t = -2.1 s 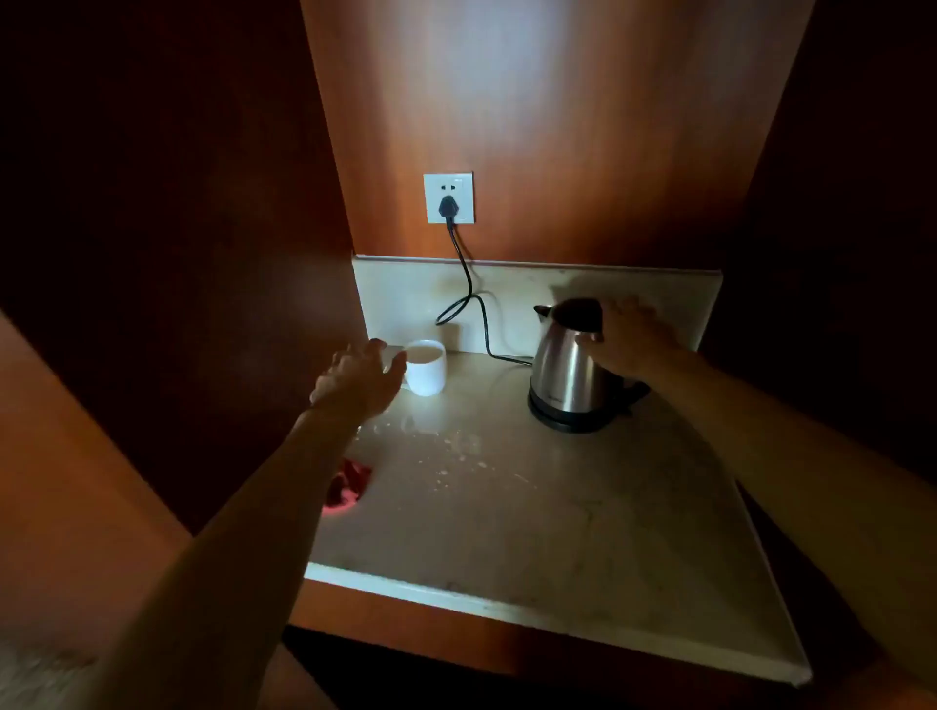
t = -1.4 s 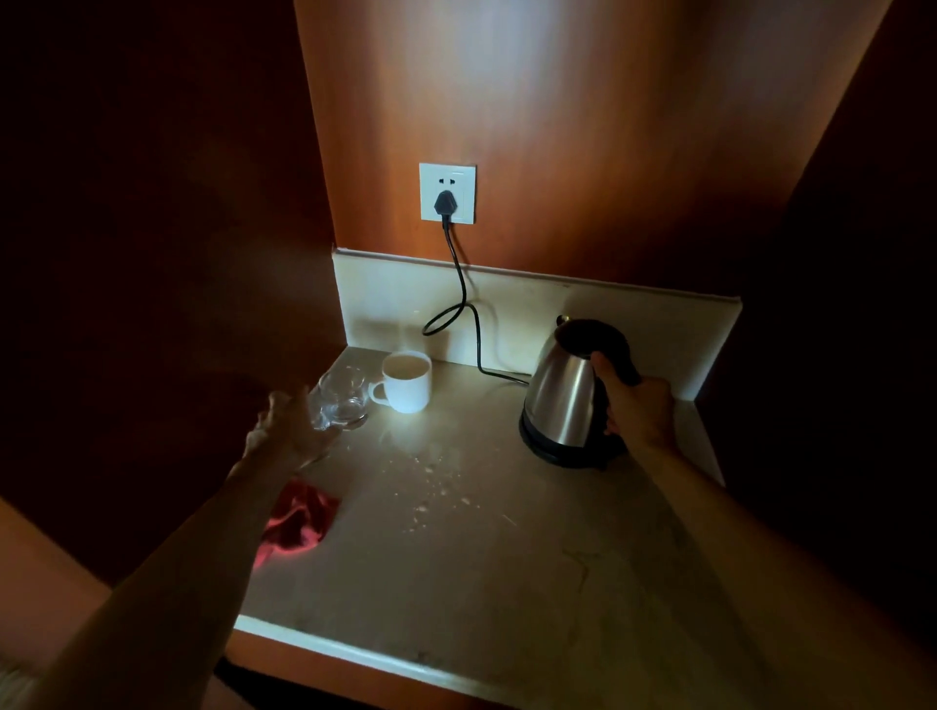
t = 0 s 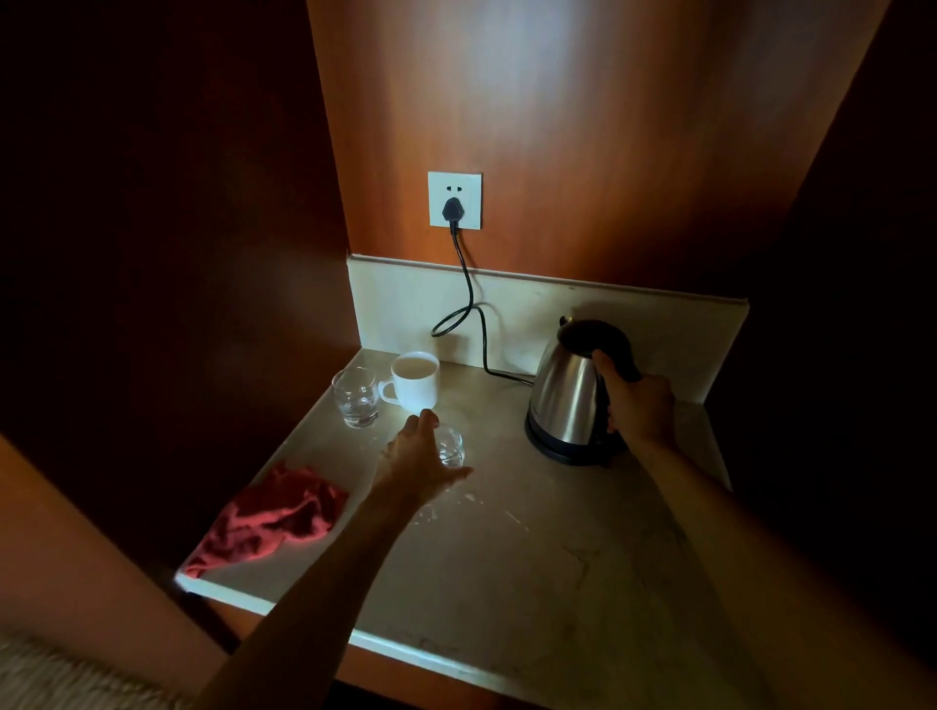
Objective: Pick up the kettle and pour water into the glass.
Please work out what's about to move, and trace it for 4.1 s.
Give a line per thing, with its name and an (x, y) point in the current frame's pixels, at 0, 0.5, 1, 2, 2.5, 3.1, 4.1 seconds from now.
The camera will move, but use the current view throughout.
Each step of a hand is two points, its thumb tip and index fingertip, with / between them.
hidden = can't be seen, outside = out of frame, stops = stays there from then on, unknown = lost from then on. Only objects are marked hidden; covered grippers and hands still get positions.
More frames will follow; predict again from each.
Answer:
stainless steel electric kettle: (575, 391) (574, 392) (573, 395) (539, 441) (532, 462) (537, 459) (541, 444)
left hand: (477, 473)/(436, 423) (470, 474)/(417, 422) (469, 472)/(423, 431) (456, 485)/(428, 430) stops
right hand: (596, 356)/(605, 398) (596, 354)/(608, 401) (598, 352)/(608, 397) (557, 360)/(585, 400) (499, 385)/(555, 413) (492, 381)/(543, 403) (476, 377)/(536, 389)

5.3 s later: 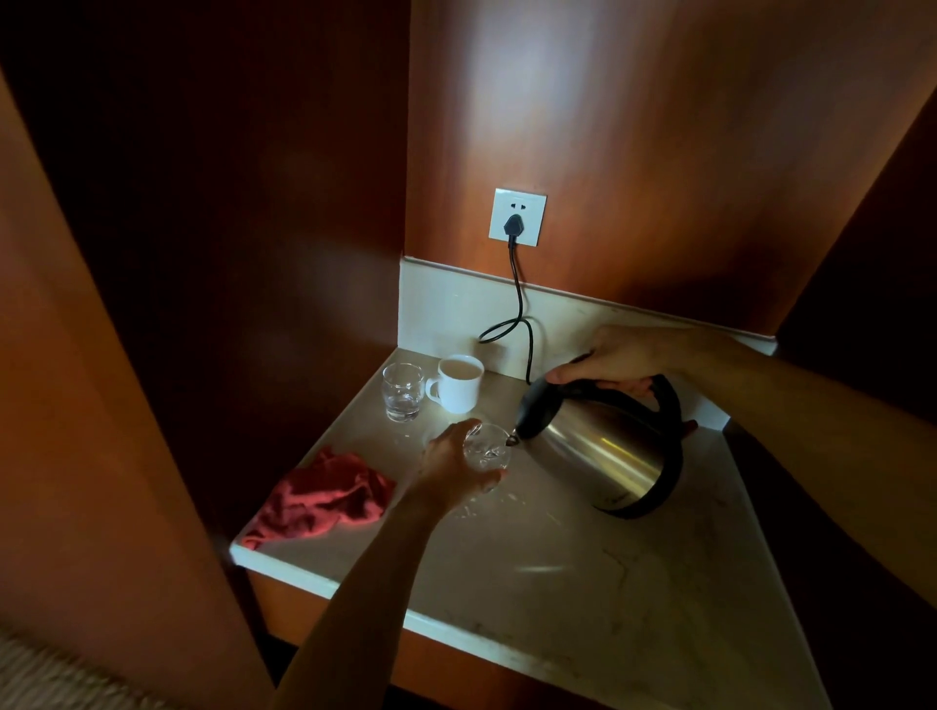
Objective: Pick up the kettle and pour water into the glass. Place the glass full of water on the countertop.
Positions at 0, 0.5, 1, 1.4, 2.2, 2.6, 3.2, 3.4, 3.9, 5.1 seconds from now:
stainless steel electric kettle: (602, 445) (599, 441) (597, 437) (597, 438) (597, 439) (598, 453) (592, 413) (606, 407) (625, 411) (627, 412)
clear drinking glass: (486, 451) (486, 449) (485, 449) (484, 449) (485, 450) (486, 450) (488, 450) (489, 449) (489, 448) (370, 414)
left hand: (508, 478)/(481, 422) (506, 476)/(480, 421) (504, 477)/(480, 422) (502, 475)/(479, 421) (501, 475)/(480, 424) (502, 479)/(485, 427) (504, 477)/(480, 424) (508, 476)/(478, 422) (508, 478)/(481, 424) (400, 421)/(354, 399)
right hand: (542, 374)/(599, 387) (541, 374)/(596, 383) (536, 377)/(594, 380) (538, 376)/(597, 383) (538, 376)/(597, 384) (551, 378)/(602, 401) (622, 352)/(633, 390) (642, 359)/(646, 399) (675, 370)/(671, 404) (669, 372)/(665, 415)

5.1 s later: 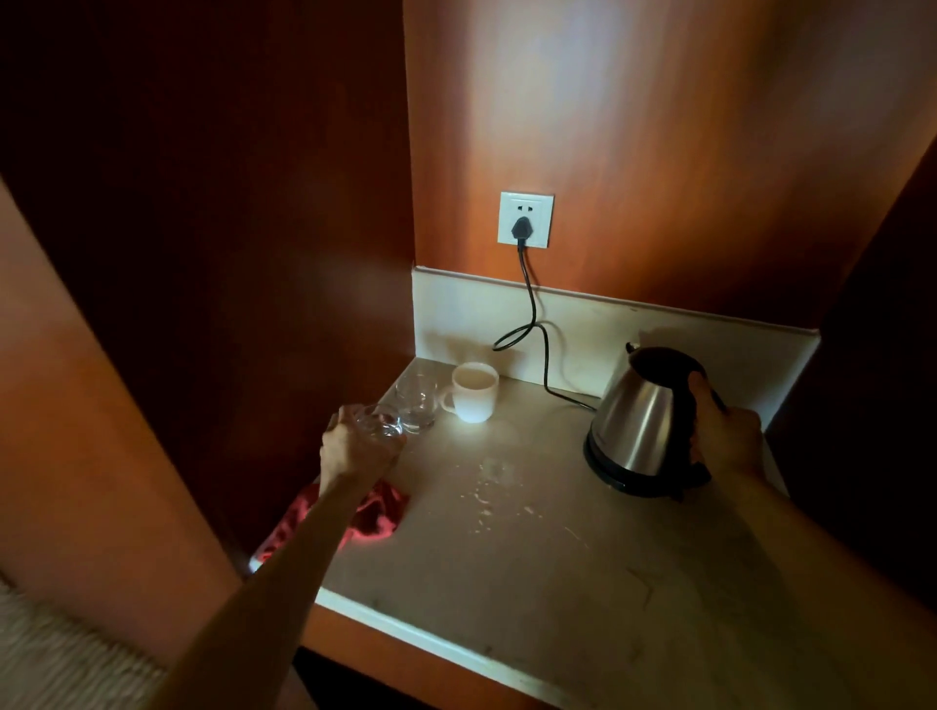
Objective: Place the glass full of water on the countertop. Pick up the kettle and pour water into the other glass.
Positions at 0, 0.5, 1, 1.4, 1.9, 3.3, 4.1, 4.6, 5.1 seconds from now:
stainless steel electric kettle: (646, 420) (645, 419) (646, 419) (647, 417) (645, 418) (650, 421) (627, 426) (630, 473) (630, 476)
clear drinking glass: (417, 404) (417, 404) (417, 404) (417, 404) (428, 378) (515, 466) stops
right hand: (691, 376)/(688, 423) (690, 374)/(686, 420) (691, 375)/(689, 420) (691, 373)/(687, 424) (689, 375)/(685, 422) (695, 377)/(695, 424) (654, 348)/(667, 390) (607, 386)/(648, 417) (585, 395)/(636, 421)

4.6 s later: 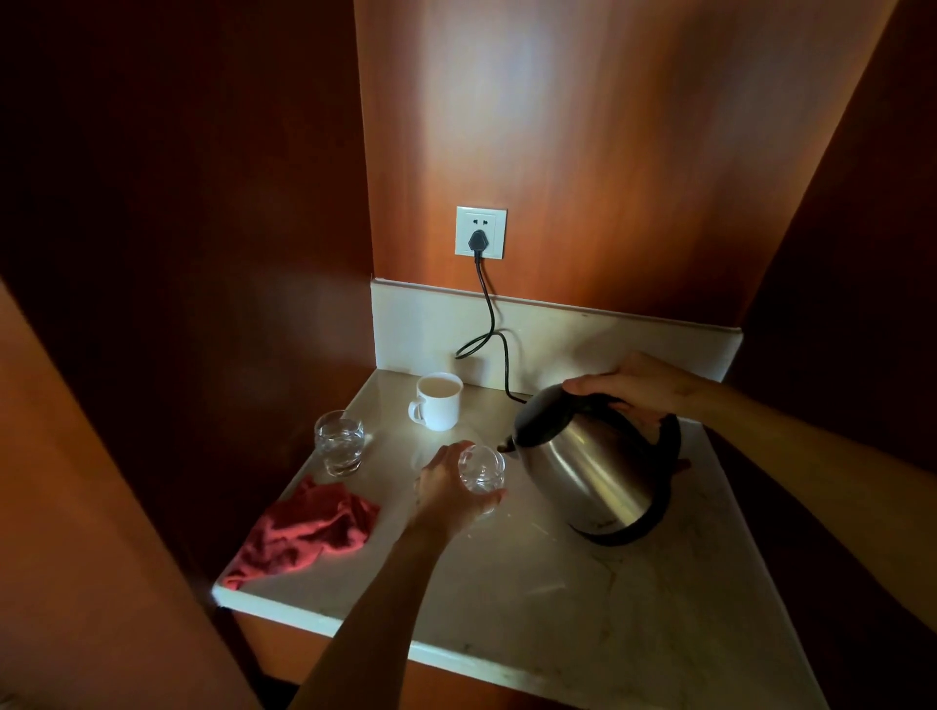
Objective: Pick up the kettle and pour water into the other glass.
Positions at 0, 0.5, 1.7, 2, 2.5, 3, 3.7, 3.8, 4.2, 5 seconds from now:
stainless steel electric kettle: (590, 464) (591, 466) (588, 454) (585, 452) (582, 448) stops
right hand: (565, 384)/(603, 412) (546, 394)/(593, 416) (518, 395)/(574, 395) (515, 397)/(574, 391) (510, 398)/(569, 388) (507, 398)/(567, 386) stops

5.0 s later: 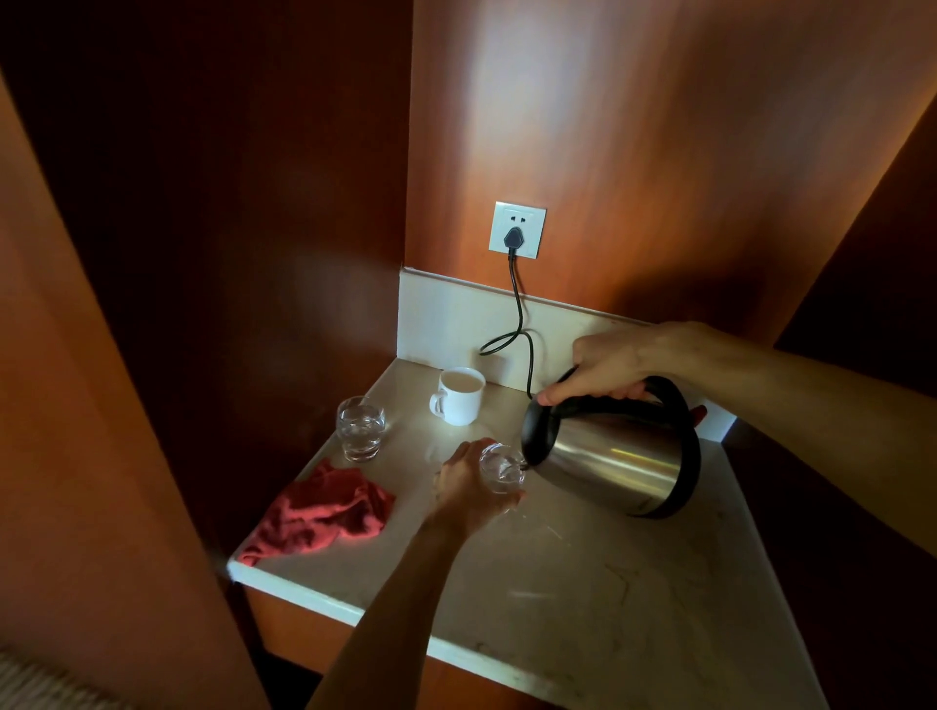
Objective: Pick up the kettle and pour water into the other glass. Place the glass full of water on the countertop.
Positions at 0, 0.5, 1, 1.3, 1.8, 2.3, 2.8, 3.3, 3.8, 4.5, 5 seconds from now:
stainless steel electric kettle: (612, 452) (611, 451) (622, 479) (626, 473) (615, 414) (628, 425) stops
clear drinking glass: (502, 470) (502, 469) (502, 470) (503, 471) (502, 470) (503, 471) (503, 471) (470, 436) (424, 423) stops
left hand: (525, 493)/(498, 442) (524, 493)/(496, 441) (525, 495)/(498, 443) (522, 494)/(497, 443) (528, 497)/(497, 444) (529, 497)/(498, 442) (530, 498)/(497, 445) (502, 447)/(455, 410) (454, 425)/(406, 398) (501, 400)/(449, 376) (503, 398)/(463, 362)
right hand: (539, 401)/(598, 391) (540, 399)/(600, 387) (572, 398)/(627, 417) (582, 392)/(635, 410) (648, 351)/(664, 393) (673, 379)/(679, 416) (679, 391)/(688, 432) (675, 392)/(678, 438) stops

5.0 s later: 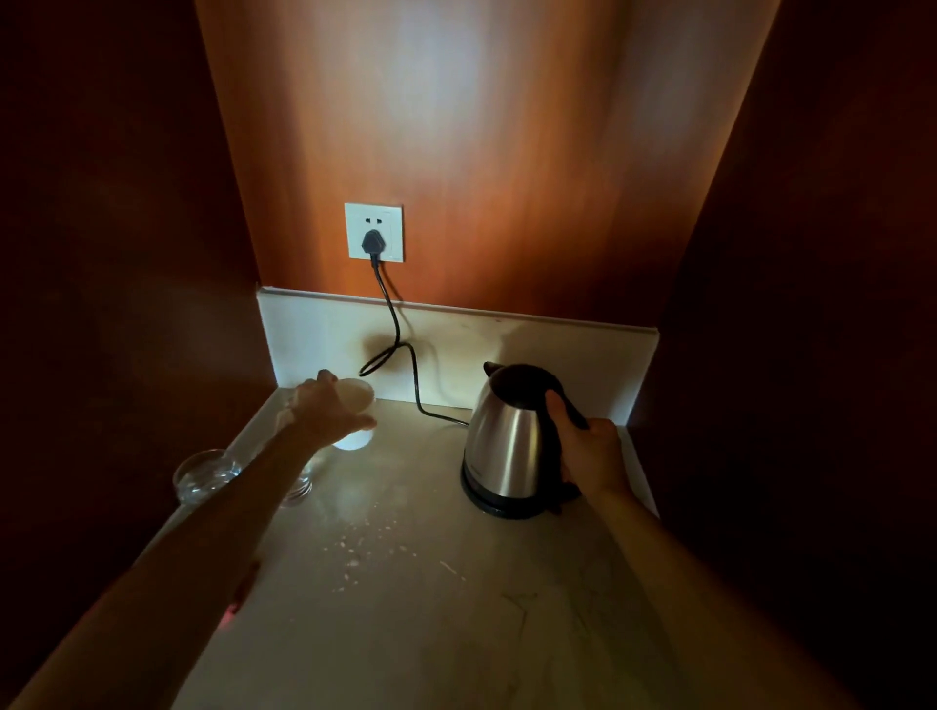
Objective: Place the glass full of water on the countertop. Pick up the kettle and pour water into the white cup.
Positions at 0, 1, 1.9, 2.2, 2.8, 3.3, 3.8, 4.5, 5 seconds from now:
stainless steel electric kettle: (512, 439) (513, 447) (506, 446) (488, 424) (491, 518) (490, 527) (487, 523) (479, 507) (474, 498)
white cup with handle: (350, 413) (371, 520) stops
left hand: (378, 424)/(333, 389) (402, 539)/(356, 473) (393, 558)/(347, 505) (389, 563)/(348, 504) stops
right hand: (546, 396)/(555, 443) (546, 399)/(555, 449) (545, 389)/(568, 438) (524, 346)/(554, 398) (454, 422)/(511, 444) (439, 439)/(500, 450) (427, 441)/(493, 444) (406, 438)/(474, 430) (385, 444)/(461, 425)

